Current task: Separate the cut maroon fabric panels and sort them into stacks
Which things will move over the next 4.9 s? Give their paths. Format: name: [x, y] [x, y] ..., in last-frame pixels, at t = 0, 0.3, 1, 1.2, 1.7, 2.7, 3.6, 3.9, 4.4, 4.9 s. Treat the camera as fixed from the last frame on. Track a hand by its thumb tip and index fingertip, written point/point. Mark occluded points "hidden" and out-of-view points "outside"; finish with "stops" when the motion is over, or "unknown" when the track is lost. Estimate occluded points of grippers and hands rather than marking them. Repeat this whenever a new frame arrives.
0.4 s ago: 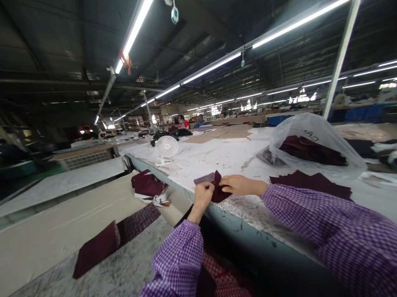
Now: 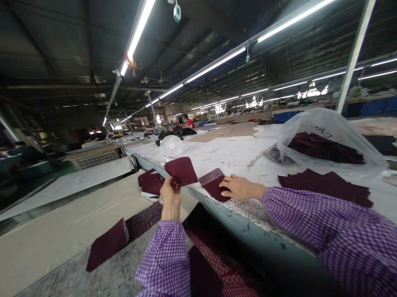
maroon fabric panel: [182, 171] [229, 195] [230, 191] [249, 197] [250, 207] [262, 215] [263, 217] [261, 215] [259, 216] [258, 218]
left hand: [174, 177]/[174, 180] [211, 188]/[212, 192] [218, 191]/[221, 195] [244, 213]/[244, 219] [229, 177]/[233, 183] [251, 195]/[256, 195] [252, 194]/[258, 197] [241, 196]/[245, 198] [238, 198]/[239, 201] [229, 198]/[231, 202]
right hand: [223, 193]/[220, 188] [228, 177]/[228, 189] [246, 169]/[237, 175] [242, 176]/[235, 181] [254, 195]/[240, 170] [263, 190]/[260, 194] [267, 191]/[258, 193] [263, 195]/[255, 199] [264, 196]/[247, 198] [257, 197]/[235, 199]

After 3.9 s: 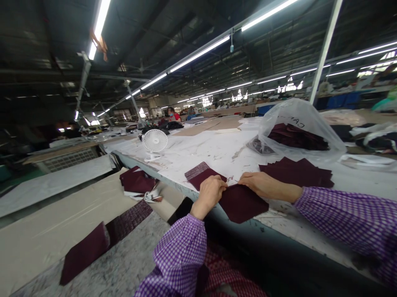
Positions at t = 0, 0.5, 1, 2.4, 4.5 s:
maroon fabric panel: [243, 203] [241, 204] [240, 206] hidden [306, 170]
left hand: [225, 186]/[230, 188] [222, 189]/[224, 192] [214, 190]/[216, 192] [207, 183]/[211, 184] [206, 178]/[197, 163]
right hand: [246, 184]/[238, 188] [246, 185]/[231, 188] [240, 186]/[220, 190] unknown

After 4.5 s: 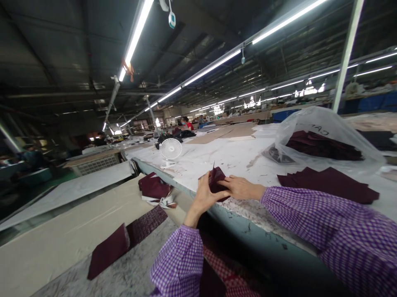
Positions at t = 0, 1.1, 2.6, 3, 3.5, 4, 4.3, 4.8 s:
maroon fabric panel: [217, 181] [223, 188] [254, 222] [260, 216] stops
left hand: [221, 187]/[211, 172] [221, 193]/[222, 193] [241, 196]/[244, 197] [244, 195]/[250, 197] [243, 195]/[250, 197] [245, 195]/[250, 199] [244, 195]/[251, 196] [235, 198]/[238, 203]
right hand: [223, 191]/[219, 186] [211, 175]/[213, 175] [253, 196]/[245, 189] [258, 189]/[256, 191] [254, 189]/[254, 192] [259, 190]/[253, 191] [254, 192]/[248, 195] [256, 195]/[249, 199]

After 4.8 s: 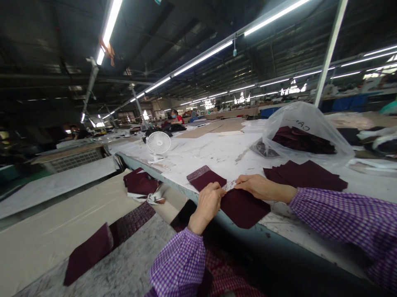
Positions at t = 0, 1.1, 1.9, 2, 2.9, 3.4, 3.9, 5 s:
maroon fabric panel: [244, 208] [242, 206] [242, 207] [242, 208] [246, 205] [300, 182] [313, 175] [313, 175]
left hand: [223, 192]/[226, 196] [217, 192]/[219, 195] [216, 194]/[218, 197] [217, 194]/[217, 197] [214, 190]/[210, 184] [217, 203]/[211, 192] [197, 186]/[200, 187] [185, 177]/[187, 182]
right hand: [244, 188]/[237, 192] [242, 175]/[230, 173] [232, 192]/[221, 193] [231, 193]/[220, 194] [234, 195]/[225, 185] [289, 165]/[285, 161] [239, 172]/[233, 174] [212, 169]/[213, 179]

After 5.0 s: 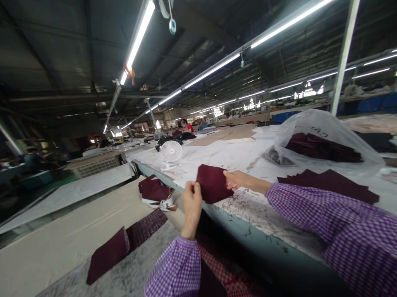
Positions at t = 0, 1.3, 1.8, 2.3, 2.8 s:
maroon fabric panel: [213, 183] [262, 221] [250, 207] [249, 202] [242, 181]
left hand: [197, 184]/[199, 189] [246, 192]/[247, 193] [234, 184]/[234, 186] [224, 179]/[227, 180] [245, 189]/[244, 191]
right hand: [223, 176]/[224, 187] [262, 202]/[251, 191] [251, 197]/[270, 198] [249, 185]/[265, 193] [254, 172]/[260, 188]

